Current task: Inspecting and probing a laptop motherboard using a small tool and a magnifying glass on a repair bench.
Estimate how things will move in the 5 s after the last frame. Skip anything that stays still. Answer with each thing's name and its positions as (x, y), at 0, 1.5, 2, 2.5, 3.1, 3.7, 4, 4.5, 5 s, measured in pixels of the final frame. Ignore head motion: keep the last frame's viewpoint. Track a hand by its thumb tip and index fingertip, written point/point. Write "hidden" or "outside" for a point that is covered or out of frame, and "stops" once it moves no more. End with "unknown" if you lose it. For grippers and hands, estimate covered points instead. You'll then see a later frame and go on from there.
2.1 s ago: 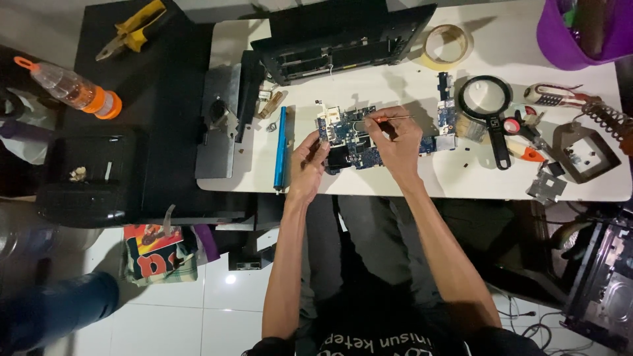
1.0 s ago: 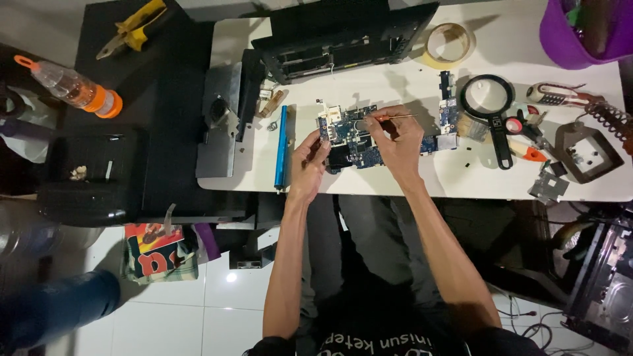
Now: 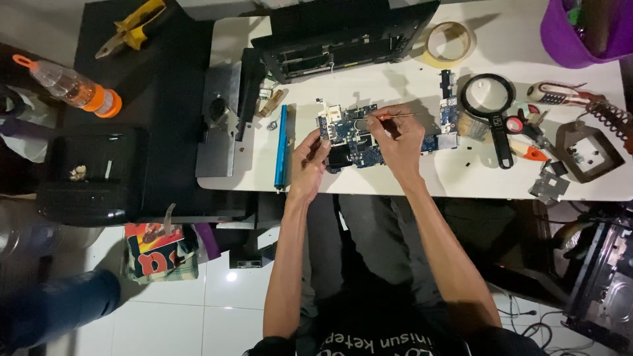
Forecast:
small orange-handled screwdriver: (388, 117) (385, 118) (386, 118) (387, 118) (386, 119) (519, 117) (519, 114) stops
black magnifying glass: (492, 112) (492, 112) (492, 112) (492, 112) (492, 112) (492, 112) (492, 114) (463, 111) (375, 160)
right hand: (372, 117)/(376, 114) (368, 118)/(370, 114) (370, 118)/(372, 114) (370, 118)/(372, 115) (370, 118)/(372, 115) (495, 131)/(509, 126) (487, 142)/(509, 132) (476, 140)/(496, 130) (402, 174)/(411, 159)

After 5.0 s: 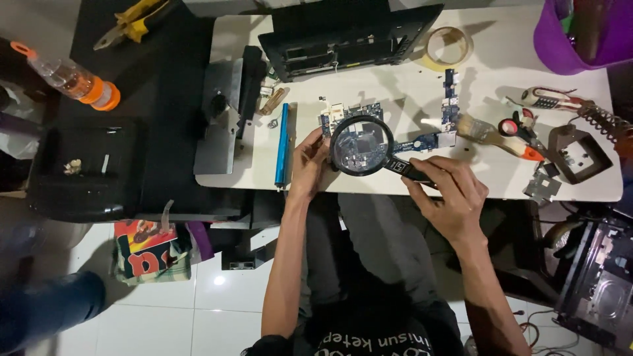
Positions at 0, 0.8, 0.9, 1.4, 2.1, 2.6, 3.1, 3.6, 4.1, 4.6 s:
right hand: (406, 171)/(416, 156) (408, 172)/(416, 157) (407, 172)/(416, 157) (405, 172)/(415, 157) (404, 174)/(413, 159) (405, 174)/(414, 159) (405, 178)/(414, 165) (407, 184)/(415, 170) stops

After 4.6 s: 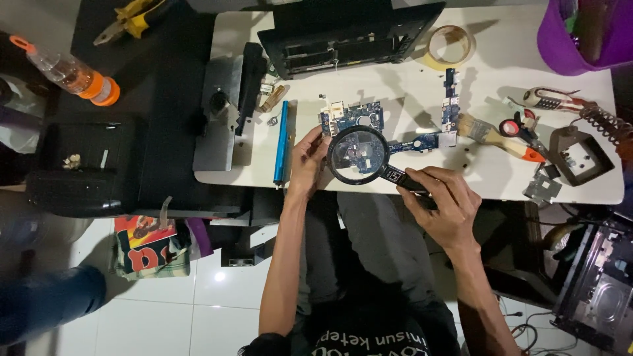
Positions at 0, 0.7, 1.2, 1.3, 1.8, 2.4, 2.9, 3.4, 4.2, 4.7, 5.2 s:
small orange-handled screwdriver: (524, 109) (524, 109) (524, 109) (524, 109) (524, 109) (524, 109) (452, 135) (394, 113) (389, 119) stops
black magnifying glass: (378, 166) (377, 167) (376, 166) (376, 166) (402, 144) (494, 120) stops
right hand: (402, 183)/(410, 170) (403, 182)/(411, 169) (401, 183)/(409, 170) (401, 182)/(409, 169) (420, 166)/(432, 157) (494, 147)/(506, 156) (481, 113)/(440, 114) (374, 110)/(375, 105) (371, 119)/(375, 116) stops

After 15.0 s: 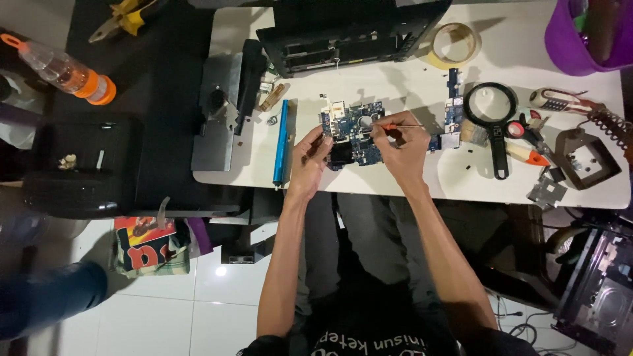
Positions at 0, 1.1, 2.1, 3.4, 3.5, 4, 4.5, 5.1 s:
right hand: (377, 126)/(375, 124) (374, 133)/(373, 131) (368, 136)/(366, 133) stops

